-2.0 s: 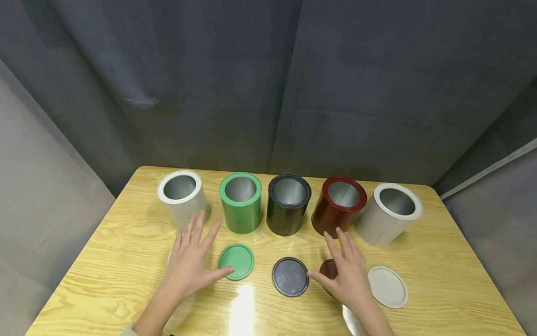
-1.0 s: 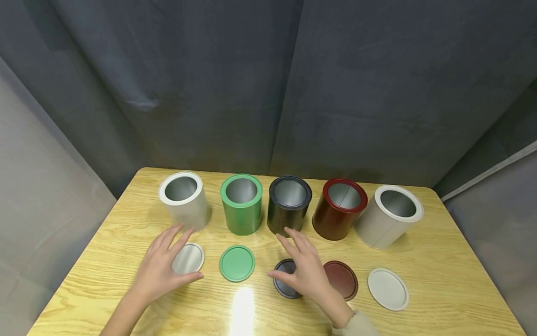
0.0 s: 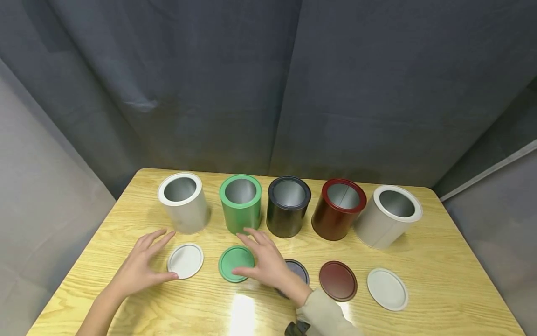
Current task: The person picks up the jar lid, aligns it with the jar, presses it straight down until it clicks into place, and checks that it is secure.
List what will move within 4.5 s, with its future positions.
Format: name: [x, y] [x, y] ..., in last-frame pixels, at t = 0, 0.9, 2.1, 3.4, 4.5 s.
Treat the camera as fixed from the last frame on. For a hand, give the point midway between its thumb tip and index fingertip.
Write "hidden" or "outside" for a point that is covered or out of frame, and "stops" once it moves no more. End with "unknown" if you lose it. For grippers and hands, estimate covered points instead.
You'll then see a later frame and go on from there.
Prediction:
white round lid: [185, 261] [185, 261] [185, 261] [184, 257] [180, 248]
right hand: [243, 249] [219, 251] [210, 258] [204, 254] [197, 246]

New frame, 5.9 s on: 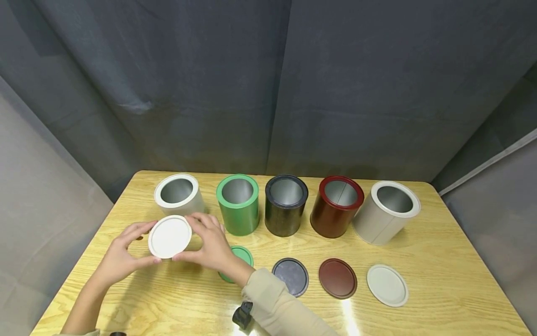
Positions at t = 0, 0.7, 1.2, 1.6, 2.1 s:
white round lid: [170, 236] [168, 220] [167, 209] [168, 202] [168, 192]
left hand: [171, 239] [166, 225] [164, 215] [165, 208] [167, 198]
right hand: [188, 237] [187, 220] [188, 209] [187, 202] [187, 192]

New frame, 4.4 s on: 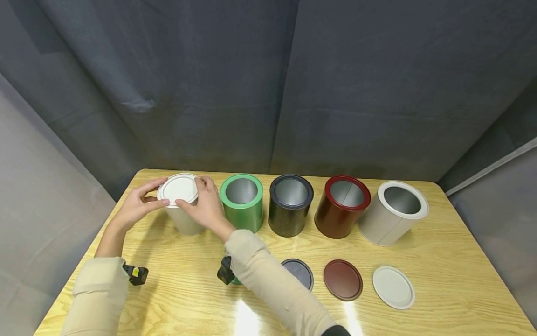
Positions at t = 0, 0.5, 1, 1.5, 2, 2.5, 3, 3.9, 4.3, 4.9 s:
left hand: [179, 188] [179, 189] [180, 190] [180, 189] [182, 188] [180, 189] [177, 190] [182, 189] [178, 186] [169, 194]

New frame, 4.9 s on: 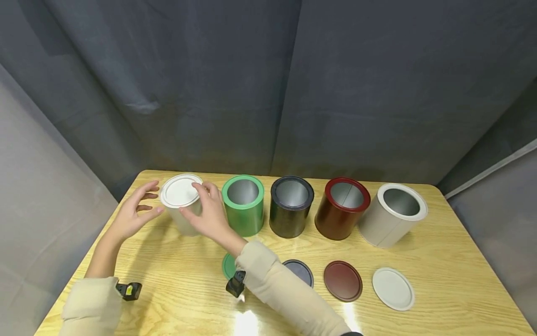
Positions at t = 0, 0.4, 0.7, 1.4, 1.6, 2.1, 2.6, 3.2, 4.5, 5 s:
left hand: [171, 195] [167, 201] [171, 209] [181, 220] [186, 223] [200, 229] [213, 237] [229, 245] [241, 255] [241, 259]
right hand: [197, 195] [198, 200] [200, 205] [209, 214] [213, 217] [224, 228] [238, 236] [249, 246] [257, 257] [258, 260]

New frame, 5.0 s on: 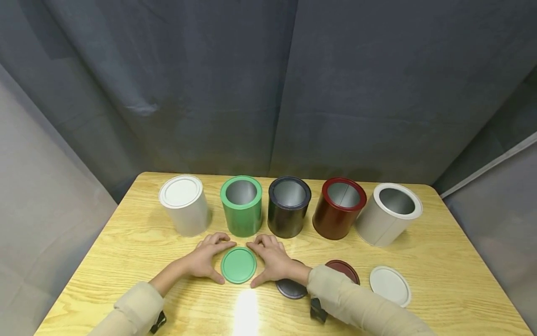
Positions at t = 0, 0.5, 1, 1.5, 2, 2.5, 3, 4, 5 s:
green round lid: [238, 265] [238, 265] [239, 266] [239, 263] [238, 260] [238, 256] [237, 251] [238, 239] [238, 221]
left hand: [240, 259] [241, 260] [242, 259] [241, 258] [240, 255] [236, 252] [235, 247] [234, 236] [230, 221]
right hand: [256, 260] [255, 260] [255, 261] [255, 259] [256, 255] [255, 252] [255, 249] [257, 238] [257, 221]

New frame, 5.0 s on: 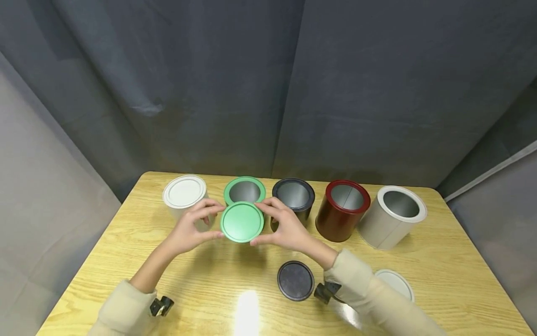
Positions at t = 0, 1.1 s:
green round lid: [243, 222] [244, 200]
left hand: [233, 221] [238, 201]
right hand: [260, 222] [261, 200]

